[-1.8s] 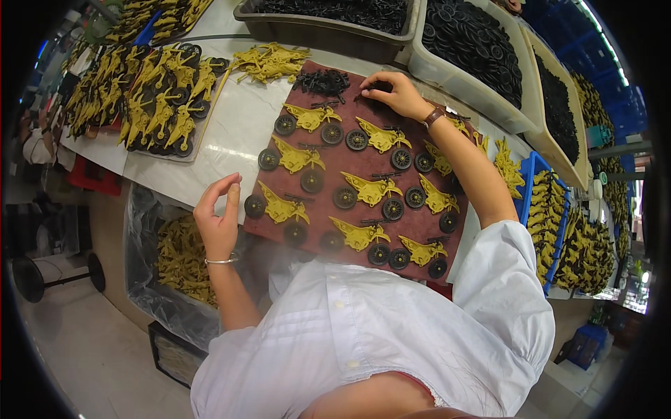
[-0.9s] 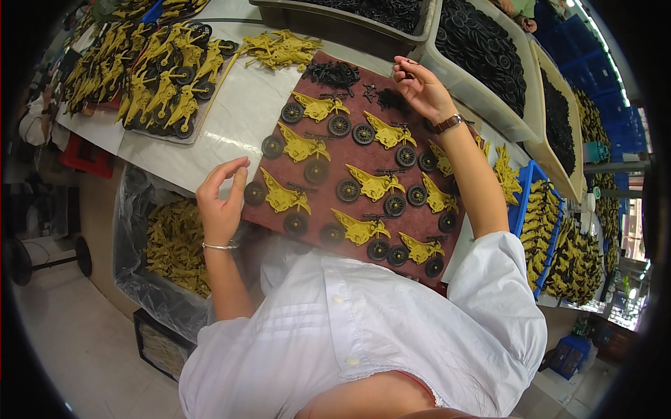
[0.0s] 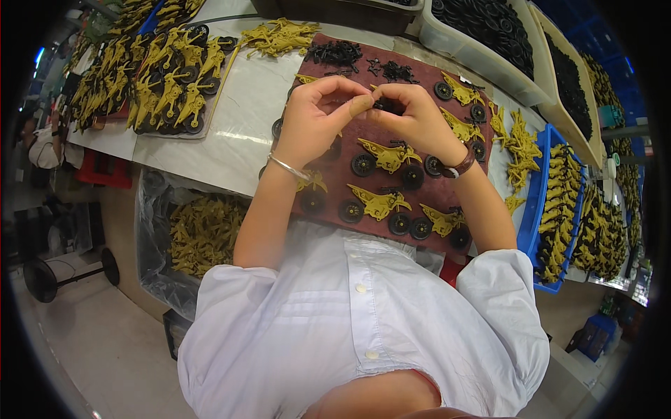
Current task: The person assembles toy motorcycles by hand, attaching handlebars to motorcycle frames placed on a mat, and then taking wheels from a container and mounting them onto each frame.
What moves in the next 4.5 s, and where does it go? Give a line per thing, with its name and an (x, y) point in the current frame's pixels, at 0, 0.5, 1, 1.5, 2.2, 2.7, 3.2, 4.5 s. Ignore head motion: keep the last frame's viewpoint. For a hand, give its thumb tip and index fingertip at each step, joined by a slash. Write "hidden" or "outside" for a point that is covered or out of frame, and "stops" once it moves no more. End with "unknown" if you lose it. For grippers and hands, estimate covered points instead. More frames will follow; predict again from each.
handful of small black plastic parts: (389, 105) (391, 130) (414, 126) (387, 110) (346, 87) (346, 87) (346, 87) hidden
small black plastic part: hidden (376, 104) (381, 123) (348, 107) (316, 86) hidden hidden hidden
left hand: (366, 103)/(366, 96) (364, 105)/(364, 99) (372, 122)/(370, 113) (337, 107)/(343, 101) (313, 90)/(311, 81) (311, 101)/(317, 93) (314, 99)/(321, 86) (293, 143)/(298, 133)
right hand: (367, 113)/(370, 113) (381, 114)/(374, 137) (408, 99)/(386, 129) (387, 77)/(370, 109) (325, 91)/(319, 83) (329, 101)/(327, 94) (332, 101)/(332, 85) (315, 140)/(309, 134)

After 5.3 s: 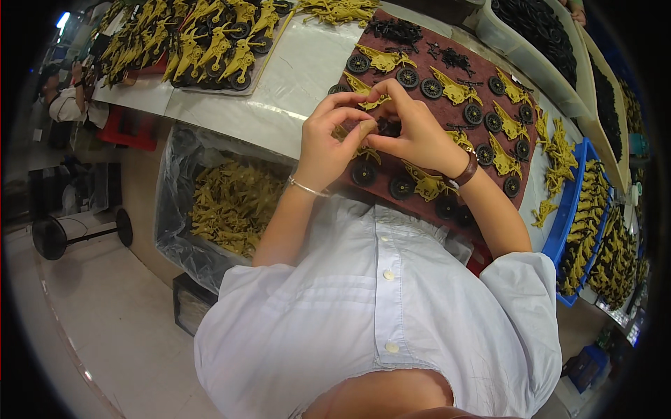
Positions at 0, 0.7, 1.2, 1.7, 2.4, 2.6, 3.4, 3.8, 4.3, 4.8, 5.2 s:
handful of small black plastic parts: (389, 127) hidden hidden hidden hidden hidden (432, 161) (443, 165) (456, 171) (467, 175) (469, 163)
left hand: (371, 130)/(369, 121) (323, 149)/(334, 135) (322, 167)/(341, 146) (322, 164)/(341, 145) (325, 160)/(346, 143) (323, 159)/(343, 142) (378, 147)/(376, 137) (405, 205)/(423, 186) (406, 211)/(425, 190) (452, 181)/(461, 171) (457, 160)/(457, 154)
right hand: (369, 137)/(373, 103) (351, 149)/(349, 143) (349, 162)/(346, 157) (350, 162)/(349, 157) (367, 133)/(363, 121) (356, 135)/(349, 122) (395, 161)/(399, 147) (434, 206)/(437, 203) (430, 210)/(433, 206) (491, 153)/(461, 141) (492, 141)/(469, 129)

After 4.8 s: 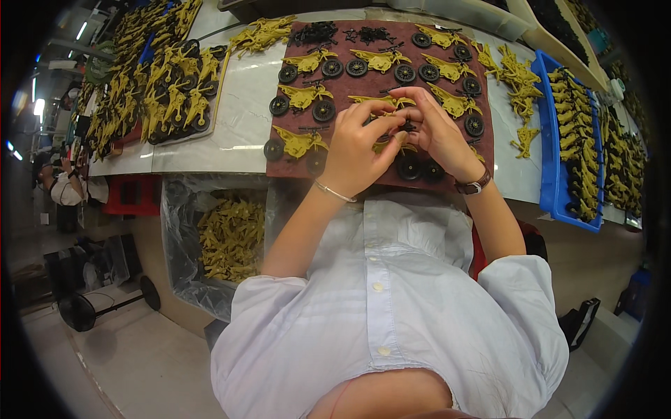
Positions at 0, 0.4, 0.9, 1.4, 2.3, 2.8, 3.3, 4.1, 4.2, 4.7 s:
handful of small black plastic parts: (409, 126) (409, 115) (420, 103) hidden hidden hidden hidden hidden hidden hidden
handful of small black plastic parts: hidden hidden hidden hidden hidden hidden (377, 34) (370, 37) (363, 35) (375, 12)
left hand: (397, 137)/(401, 124) (395, 117)/(394, 111) (379, 107)/(378, 95) (363, 125)/(372, 112) (377, 80)/(374, 74) (367, 83)/(373, 59) (371, 97)/(375, 66) (373, 98)/(374, 69) (372, 96)/(372, 68) (377, 89)/(373, 68)
right hand: (419, 93)/(391, 97) (420, 83)/(397, 85) (394, 103)/(394, 99) (392, 124)/(389, 119) (389, 71)/(380, 66) (388, 72)/(385, 67) (389, 78)/(387, 76) (367, 38)/(362, 30) (363, 37)/(356, 27) (374, 6)/(369, 6)

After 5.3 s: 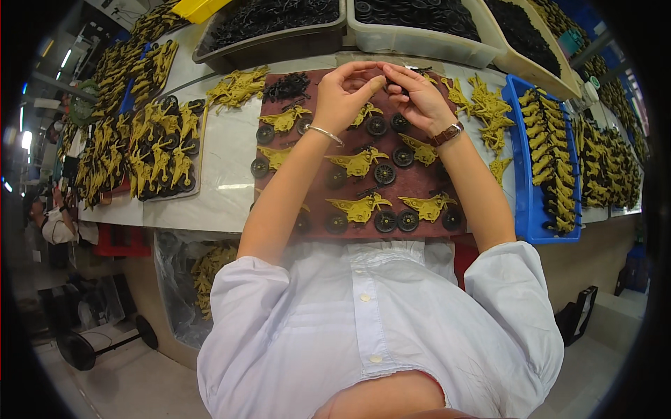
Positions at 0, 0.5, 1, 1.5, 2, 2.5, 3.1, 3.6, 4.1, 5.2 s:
handful of small black plastic parts: (396, 84) (432, 107) hidden hidden hidden (447, 103) (456, 109) (459, 111) hidden hidden
small black plastic part: hidden hidden hidden hidden hidden hidden (424, 101) (424, 105) (421, 121) hidden
left hand: (380, 81)/(377, 68) (413, 92)/(411, 83) (417, 82)/(413, 77) (403, 105)/(406, 85) (404, 104)/(405, 85) (439, 107)/(440, 96) (420, 108)/(418, 103) (420, 114)/(417, 107) (412, 123)/(413, 118) (401, 127)/(411, 123)
right hand: (390, 69)/(381, 67) (417, 87)/(411, 87) (430, 78)/(420, 84) (414, 92)/(415, 86) (414, 92)/(418, 88) (446, 68)/(426, 78) (431, 107)/(430, 98) (433, 107)/(433, 102) (428, 123)/(426, 117) (425, 130)/(424, 123)

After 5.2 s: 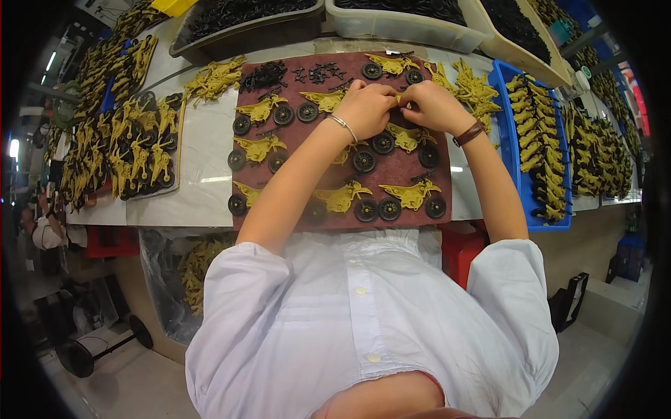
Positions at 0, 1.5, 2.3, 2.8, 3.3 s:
handful of small black plastic parts: hidden (436, 112) (443, 139) (437, 142) (432, 145)
small black plastic part: hidden hidden (414, 128) (404, 148) hidden
left hand: (382, 113)/(392, 109) (400, 112)/(409, 102) (403, 131)/(404, 124) (393, 154)/(398, 136) (396, 149)/(407, 137)
right hand: (407, 115)/(405, 109) (434, 84)/(414, 89) (419, 136)/(417, 130) (411, 154)/(411, 148) (415, 155)/(420, 136)

